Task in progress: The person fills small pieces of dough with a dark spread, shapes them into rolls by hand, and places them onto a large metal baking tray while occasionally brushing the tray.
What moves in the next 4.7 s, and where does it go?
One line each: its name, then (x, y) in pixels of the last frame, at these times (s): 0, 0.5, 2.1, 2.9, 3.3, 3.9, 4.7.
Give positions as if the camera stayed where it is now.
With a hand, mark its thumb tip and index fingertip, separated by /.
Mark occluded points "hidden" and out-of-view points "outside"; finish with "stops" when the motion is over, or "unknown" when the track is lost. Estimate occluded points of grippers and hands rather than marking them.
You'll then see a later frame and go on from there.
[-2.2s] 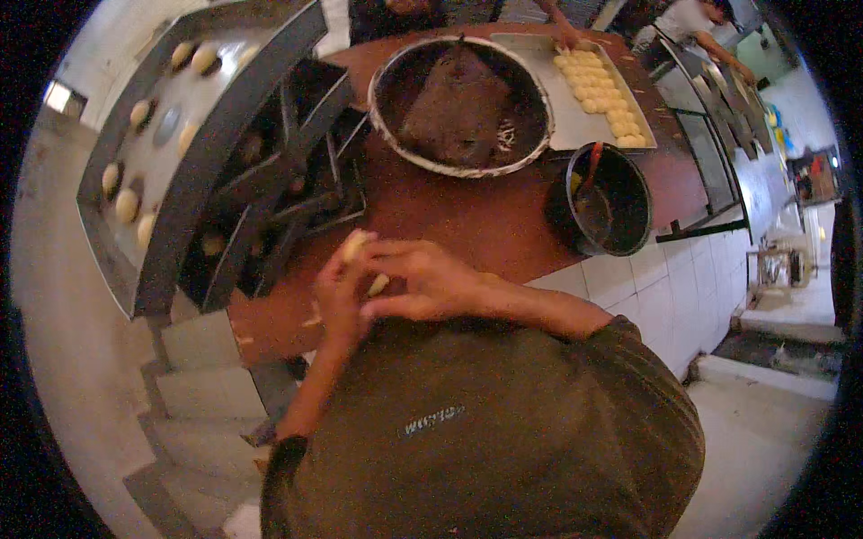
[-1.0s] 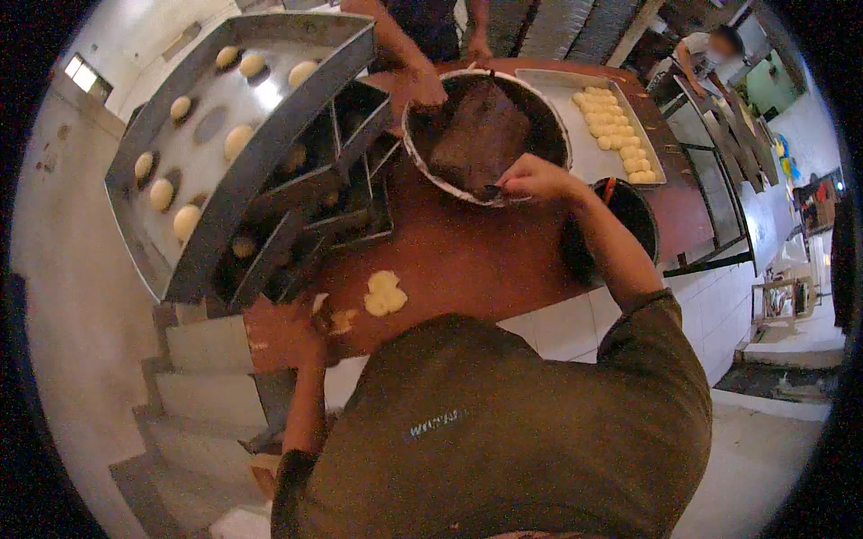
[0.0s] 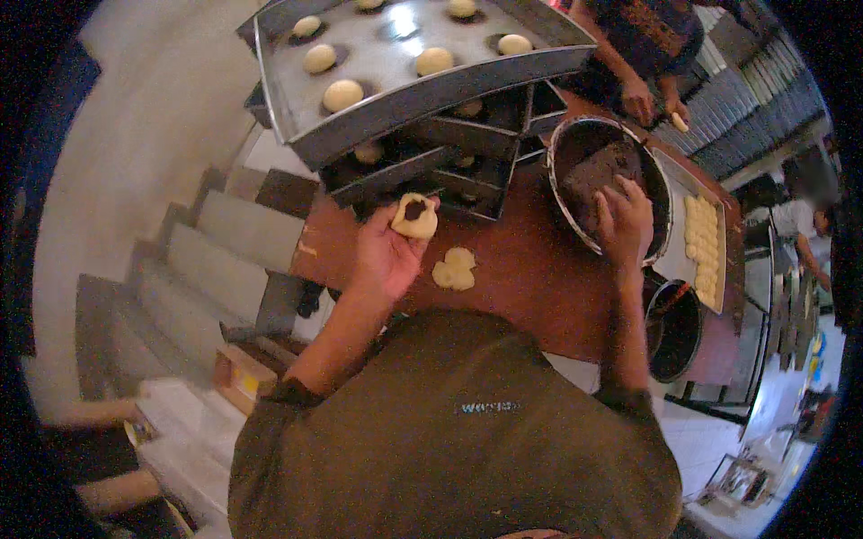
pale dough piece: (415, 216) (450, 244) (502, 248) hidden hidden outside hidden
pale dough piece: (444, 276) (444, 276) (444, 276) (444, 276) (426, 270) stops
metal spoon: (603, 197) (629, 249) stops
left hand: (386, 198)/(411, 190) (440, 251)/(451, 226) (505, 274)/(490, 222) (439, 288)/(436, 245) (402, 276)/(404, 262) (396, 244)/(369, 220) (411, 270)/(408, 245)
right hand: (601, 194)/(609, 192) (458, 251)/(454, 241) (515, 262)/(511, 246) (517, 250)/(525, 241) (521, 274)/(531, 259) (387, 6)/outside (646, 300)/(647, 303)

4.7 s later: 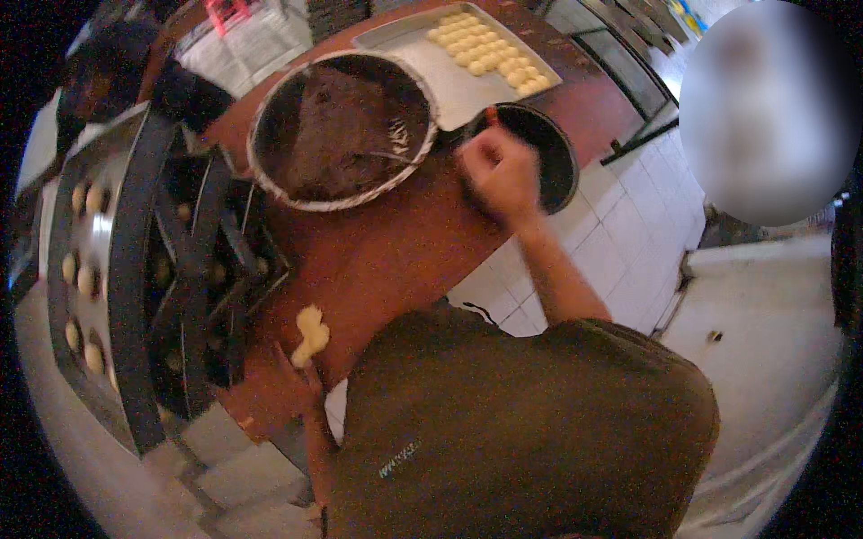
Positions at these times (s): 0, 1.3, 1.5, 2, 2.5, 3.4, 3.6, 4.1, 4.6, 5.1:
pale dough piece: (316, 336) (316, 336) (316, 336) (316, 336) (316, 336) (316, 336) (316, 336) (316, 336) (348, 287) (391, 226)
pale dough piece: (309, 318) (309, 318) (309, 318) (309, 318) (309, 318) (309, 318) (309, 318) (309, 318) (323, 303) (339, 286)
red-handled pastry brush: (492, 121) (71, 196) (46, 167) (44, 324) hidden (54, 210) hidden (488, 141) (491, 186) (491, 186)
left hand: (307, 343)/(286, 331) (80, 344)/(72, 370) (86, 348)/(80, 378) (84, 361)/(83, 380) (83, 352)/(79, 373) (89, 351)/(78, 382) (102, 393)/(63, 391) (313, 406)/(302, 399) (314, 343)/(298, 333) (312, 347)/(320, 349)
right hand: (466, 164)/(471, 164) (75, 190)/(66, 200) (62, 192)/(60, 193) (62, 332)/(60, 337) (52, 199)/(48, 200) (97, 210)/(94, 215) unknown

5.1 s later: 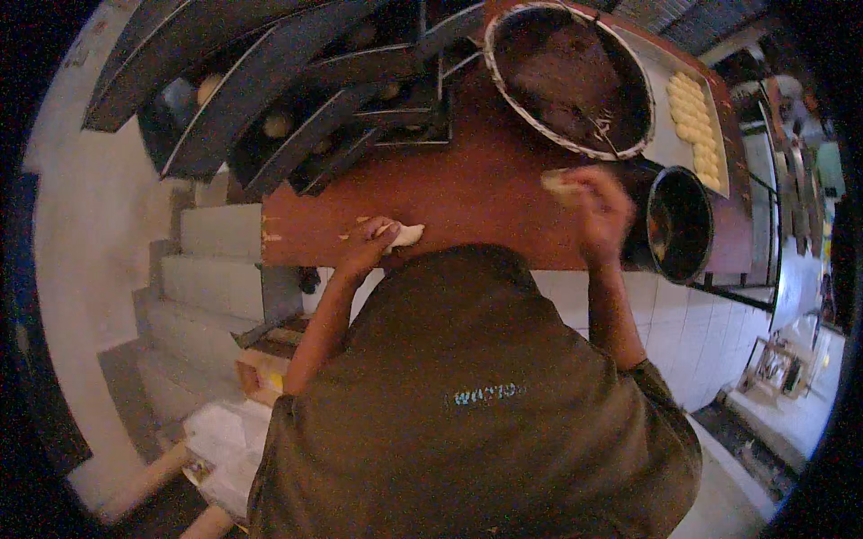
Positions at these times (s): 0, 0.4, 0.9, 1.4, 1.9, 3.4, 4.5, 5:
pale dough piece: (403, 236) (386, 200) (407, 213) (405, 222) (392, 231) (406, 178) (446, 209) (434, 194)
pale dough piece: (564, 187) (532, 198) (519, 198) stops
pale dough piece: (481, 194) (504, 194) (542, 185) stops
metal spoon: (605, 139) (605, 139) (585, 114) (581, 65) (561, 89) hidden (611, 136) (611, 136)
left hand: (401, 226)/(402, 233) (401, 183)/(404, 195) (412, 220)/(401, 194) (413, 234)/(395, 203) (394, 234)/(386, 217) (387, 181)/(397, 166) (416, 203)/(425, 182) (420, 199)/(435, 176)
right hand: (558, 192)/(559, 176) (518, 195)/(520, 184) (595, 133)/(594, 124) (576, 81)/(578, 76) (566, 95)/(577, 94) (542, 121)/(542, 109) (465, 210)/(456, 195) (455, 198)/(444, 169)

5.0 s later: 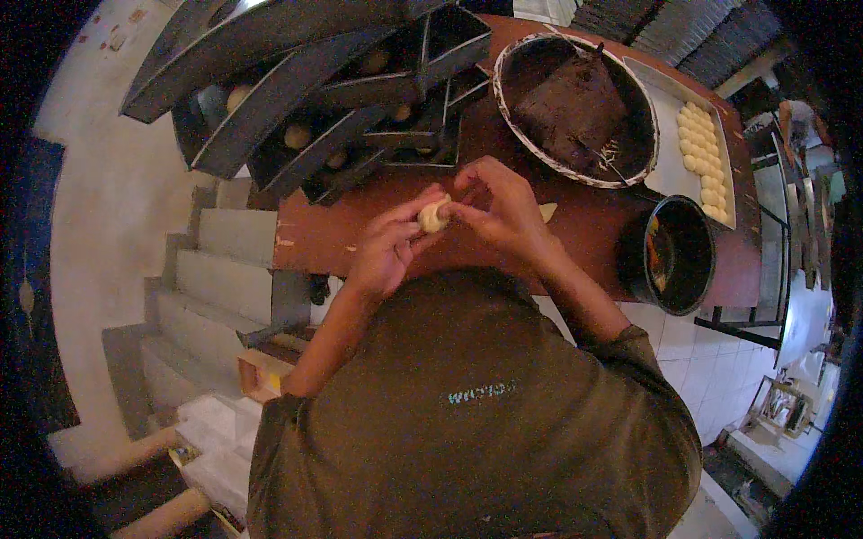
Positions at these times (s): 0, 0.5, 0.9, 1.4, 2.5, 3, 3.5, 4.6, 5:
pale dough piece: (433, 216) (426, 221) (399, 220) (456, 236) (434, 265) outside stops
pale dough piece: (519, 225) (519, 225) (519, 225) (519, 225) (519, 225) (519, 225) (472, 217) (385, 242) (392, 228)
metal spoon: (610, 164) (610, 164) (610, 164) (610, 164) (610, 164) (610, 164) (610, 164) (593, 88) (572, 163)
left hand: (419, 219)/(435, 199) (423, 226)/(423, 203) (435, 217)/(439, 204) (366, 235)/(354, 230) (362, 230)/(358, 225) (353, 235)/(353, 231) (460, 214)/(465, 224) (378, 249)/(372, 232) (392, 236)/(386, 225)
right hand: (451, 220)/(443, 192) (442, 234)/(434, 206) (428, 238)/(420, 224) (441, 229)/(444, 210) (446, 265)/(428, 252) (434, 73)/(437, 55) (452, 248)/(457, 234) (593, 111)/(597, 109) (577, 167)/(572, 166)

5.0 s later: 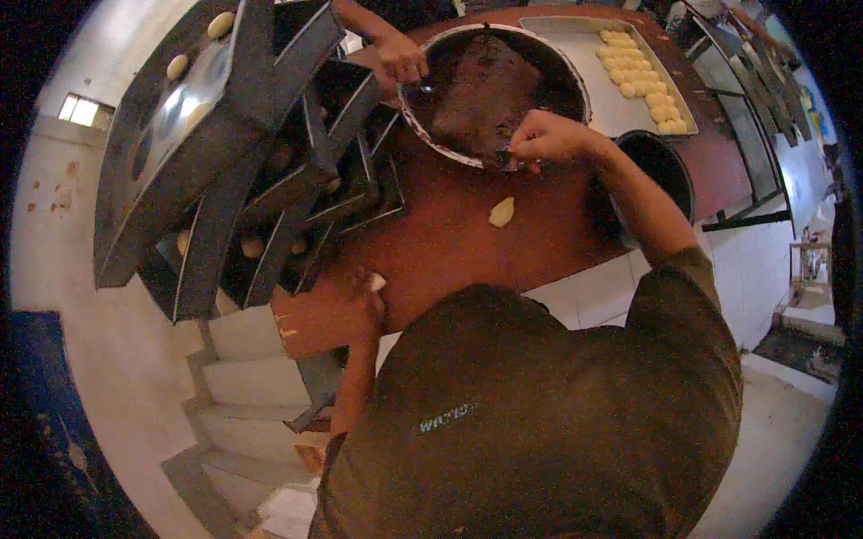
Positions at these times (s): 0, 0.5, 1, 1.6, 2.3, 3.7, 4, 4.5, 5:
pale dough piece: (376, 283) (365, 239) (363, 265) (394, 266) (392, 236) (450, 239) (447, 238) (299, 244) (225, 62)
metal spoon: (507, 156) (397, 228) (474, 179) (548, 138) stops
left hand: (381, 288)/(372, 280) (325, 238)/(352, 220) (349, 264)/(359, 243) (393, 267)/(390, 249) (385, 245)/(377, 210) (349, 319)/(315, 300) (348, 299)/(329, 293) (367, 292)/(341, 286) (362, 298)/(339, 288)
right hand: (515, 155)/(512, 155) (445, 239)/(431, 222) (454, 193)/(447, 182) (403, 266)/(396, 249) (395, 225)/(391, 205) (436, 244)/(440, 231) (433, 244)/(434, 234) (276, 252)/(269, 223) (230, 90)/(237, 39)

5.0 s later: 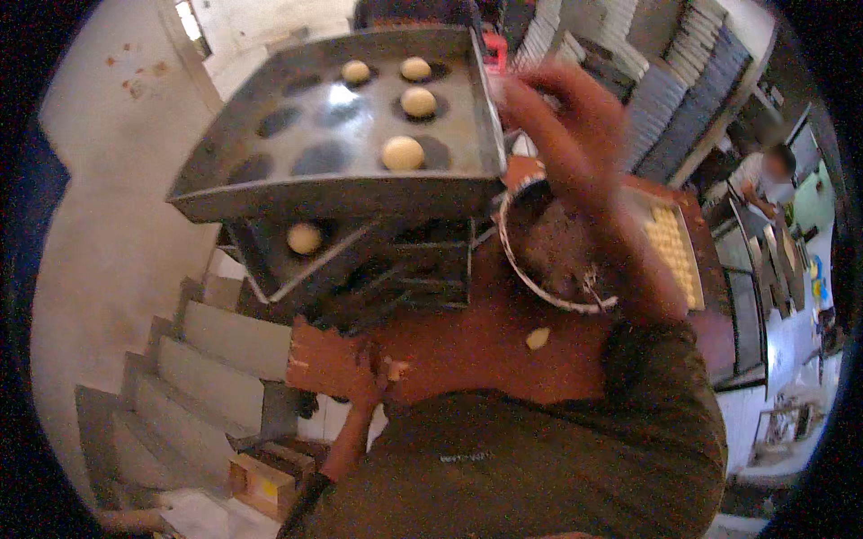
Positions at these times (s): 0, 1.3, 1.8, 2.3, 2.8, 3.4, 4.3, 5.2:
pale dough piece: (538, 338) (416, 365) (409, 360) (450, 317) (419, 320) (438, 343) (464, 326) (457, 335)
metal spoon: (593, 292) (595, 220) (575, 295) (462, 318) (530, 313) (599, 305) stops
left hand: (385, 360)/(367, 340) (414, 362)/(404, 359) (404, 355)/(396, 349) (411, 303)/(432, 298) (393, 316)/(407, 302) (435, 350)/(435, 327) (463, 332)/(461, 305) (479, 341)/(469, 337)
right hand: (489, 150)/(496, 107) (596, 232)/(601, 232) (582, 297)/(573, 299) (490, 352)/(477, 328) (542, 296)/(546, 283) (448, 344)/(446, 333) (477, 334)/(475, 314) (474, 360)/(475, 343)

